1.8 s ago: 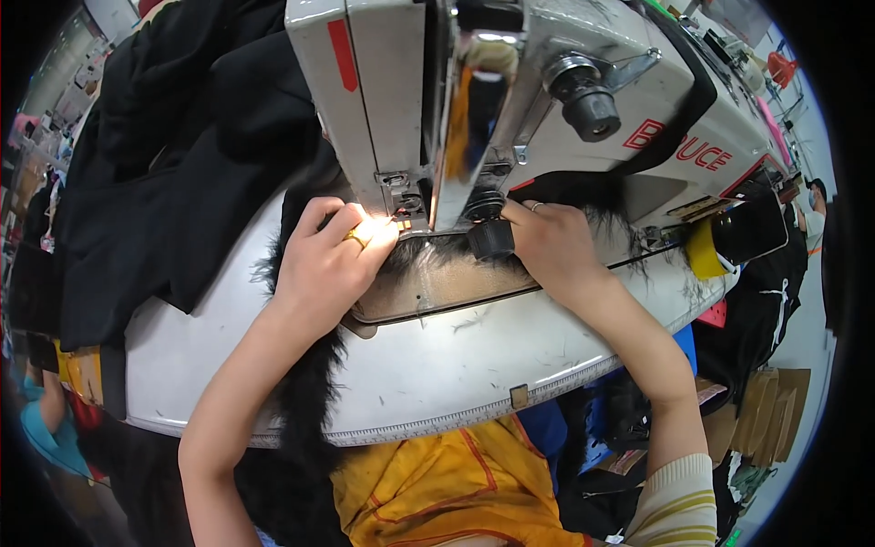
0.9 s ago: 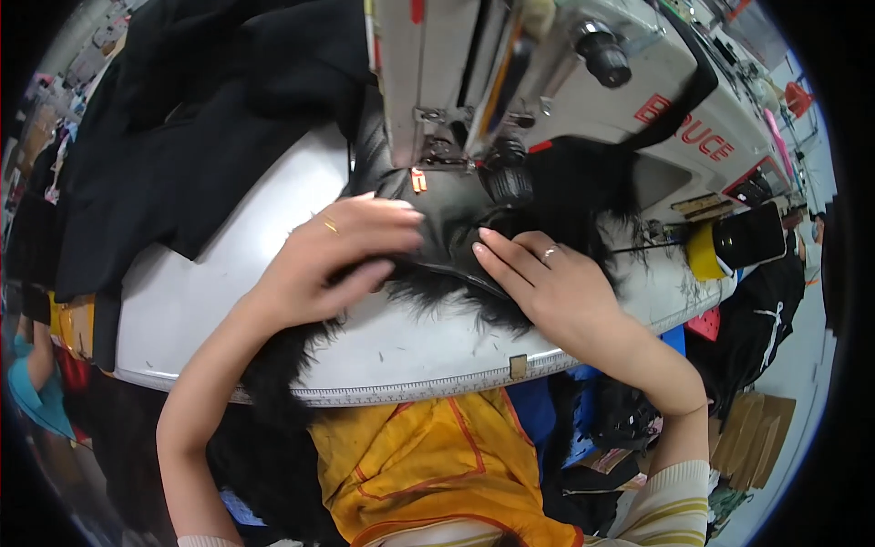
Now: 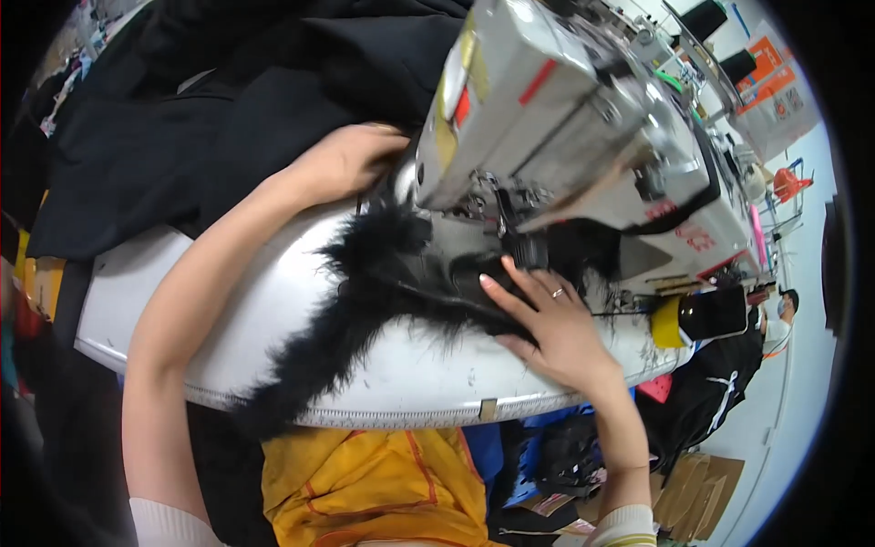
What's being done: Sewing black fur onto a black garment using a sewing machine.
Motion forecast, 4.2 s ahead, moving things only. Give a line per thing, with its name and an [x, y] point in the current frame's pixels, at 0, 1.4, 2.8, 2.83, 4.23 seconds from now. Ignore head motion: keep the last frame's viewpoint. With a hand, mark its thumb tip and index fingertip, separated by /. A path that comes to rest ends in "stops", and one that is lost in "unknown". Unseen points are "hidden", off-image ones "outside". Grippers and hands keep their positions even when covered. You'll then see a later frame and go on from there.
black fur strip: [358, 304] [265, 363] [293, 361] [289, 364] [305, 324]
black garment panel: [458, 260] [389, 210] [382, 177] [378, 178] [444, 234]
left hand: [392, 161]/[414, 152] [365, 279]/[389, 260] [371, 254]/[394, 234] [368, 255]/[391, 235] [381, 244]/[408, 236]
right hand: [500, 341]/[489, 283] [480, 282]/[459, 259] [516, 245]/[499, 229] [516, 244]/[499, 228] [509, 245]/[507, 246]

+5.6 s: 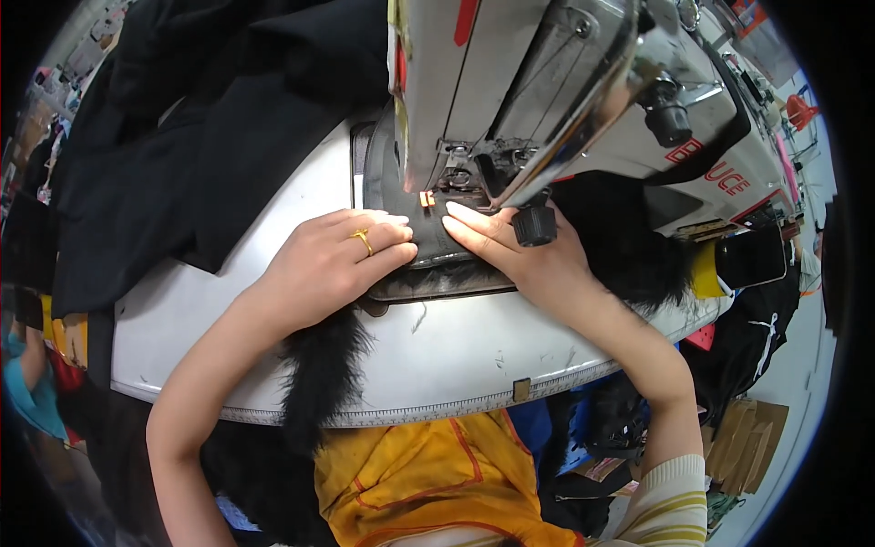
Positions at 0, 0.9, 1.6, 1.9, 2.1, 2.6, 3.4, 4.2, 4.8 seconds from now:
black fur strip: [325, 349] [353, 298] [342, 328] [352, 305] [357, 297] [327, 325] [495, 366] [495, 353] [502, 314]
black garment panel: [437, 235] [463, 214] [465, 224] [598, 208] [614, 215] [576, 213] [587, 209] [583, 210] [600, 221]
left hand: [373, 264]/[403, 246] [384, 225]/[418, 209] [388, 253]/[403, 242] [378, 229]/[406, 213] [387, 222]/[412, 205] [386, 257]/[391, 238] [403, 259]/[406, 244] [381, 272]/[403, 258] [389, 227]/[407, 221]
right hand: [493, 254]/[460, 233] [545, 208]/[517, 192] [532, 229]/[494, 204] [502, 232]/[491, 216] [513, 229]/[498, 215] [427, 322]/[402, 265] [439, 278]/[439, 257] [473, 285]/[436, 267] [488, 251]/[482, 243]

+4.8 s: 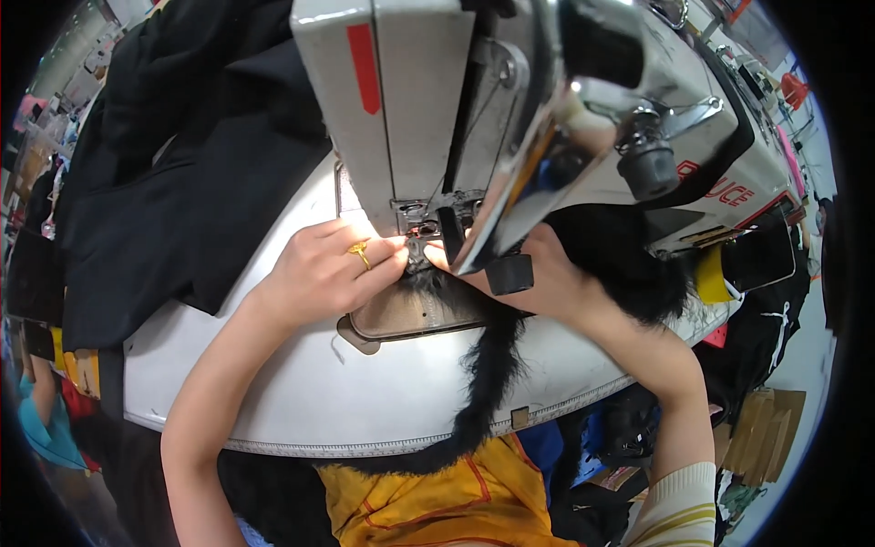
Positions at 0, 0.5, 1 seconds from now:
black fur strip: [498, 342] [491, 350] [505, 363]
left hand: [379, 261]/[395, 255] [378, 241]/[387, 241] [378, 242]/[392, 233]
right hand: [482, 277]/[475, 270] [480, 269]/[482, 263] [475, 285]/[445, 266]

